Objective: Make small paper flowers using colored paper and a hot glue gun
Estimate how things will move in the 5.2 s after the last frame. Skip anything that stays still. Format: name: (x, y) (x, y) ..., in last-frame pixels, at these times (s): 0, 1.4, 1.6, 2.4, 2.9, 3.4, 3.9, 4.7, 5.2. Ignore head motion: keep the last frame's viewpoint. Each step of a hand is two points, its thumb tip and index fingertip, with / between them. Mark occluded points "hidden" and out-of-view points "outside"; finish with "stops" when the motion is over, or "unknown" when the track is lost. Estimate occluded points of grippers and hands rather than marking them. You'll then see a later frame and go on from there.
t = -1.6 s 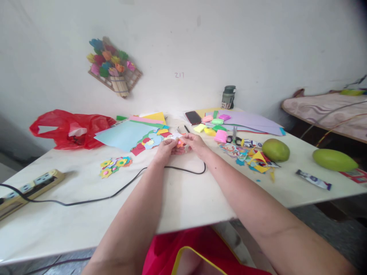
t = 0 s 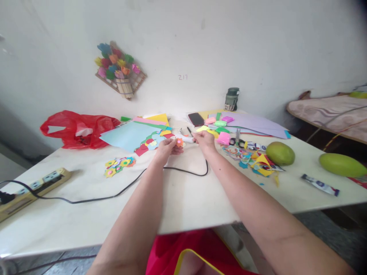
orange paper flower: (179, 142) (134, 164) stops
white hot glue gun: (187, 139) (178, 139) (178, 139) (178, 139) (178, 139) (178, 139) (178, 139) (178, 139) (184, 138)
left hand: (179, 138)/(179, 144) (154, 126)/(159, 131) (165, 130)/(169, 136) (165, 138)/(167, 140) (168, 139)/(170, 141) (177, 142)/(176, 144) (182, 144)/(181, 146) (181, 138)/(180, 142) (187, 146)/(185, 151)

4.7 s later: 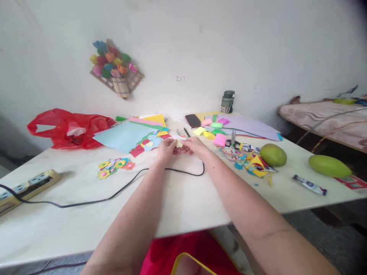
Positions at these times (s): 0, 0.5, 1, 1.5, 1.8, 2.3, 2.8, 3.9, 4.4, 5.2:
pale yellow paper flower: (179, 144) (184, 149) (184, 150) hidden hidden hidden hidden hidden hidden hidden
green clay packet: (218, 131) (218, 131) (218, 131) (218, 131) (218, 131) (217, 131) (214, 131) (184, 137) (183, 145) (184, 150)
left hand: (178, 139)/(177, 143) (184, 147)/(182, 152) (184, 152)/(183, 154) (184, 150)/(182, 147) (189, 143)/(187, 146) (191, 140)/(189, 139) (198, 141)/(196, 138) (183, 134)/(184, 137) (182, 141)/(181, 141) (184, 145)/(182, 145)
right hand: (180, 140)/(182, 145) (187, 147)/(189, 150) (189, 143)/(191, 144) (194, 133)/(194, 140) (198, 137)/(198, 141) (218, 133)/(219, 130) (215, 133)/(217, 129) (188, 139)/(182, 129) (183, 140)/(181, 139) (184, 144)/(183, 142)

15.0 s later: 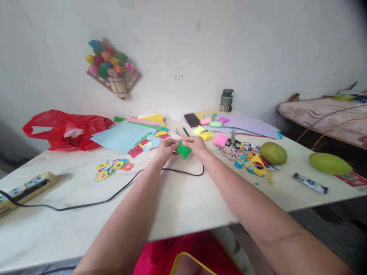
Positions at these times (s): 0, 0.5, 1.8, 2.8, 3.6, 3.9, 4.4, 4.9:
white hot glue gun: (176, 137) (176, 137) (176, 137) (176, 137) (186, 140) (186, 140) (187, 139) (178, 138)
green clay packet: (184, 150) (184, 150) (183, 152) (182, 151) (181, 145) (176, 141) (178, 142) (178, 147)
left hand: (183, 143)/(179, 145) (185, 146)/(180, 145) (184, 146)/(182, 145) (184, 145)/(180, 144) (179, 141)/(175, 141) (173, 137)/(171, 136) (175, 138)/(170, 139) (179, 139)/(175, 137)
right hand: (181, 142)/(180, 141) (181, 142)/(181, 139) (181, 140)/(182, 142) (182, 138)/(182, 141) (193, 131)/(193, 137) (191, 133)/(191, 138) (191, 134)/(192, 139) (182, 141)/(186, 146)

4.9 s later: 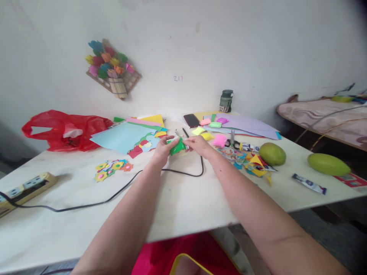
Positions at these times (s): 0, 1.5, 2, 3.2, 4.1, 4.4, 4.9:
left hand: (179, 140)/(174, 138) (182, 144)/(177, 147) (179, 140)/(175, 145) (180, 140)/(178, 142) (181, 143)/(182, 141) (182, 146)/(187, 143) (180, 145)/(186, 140)

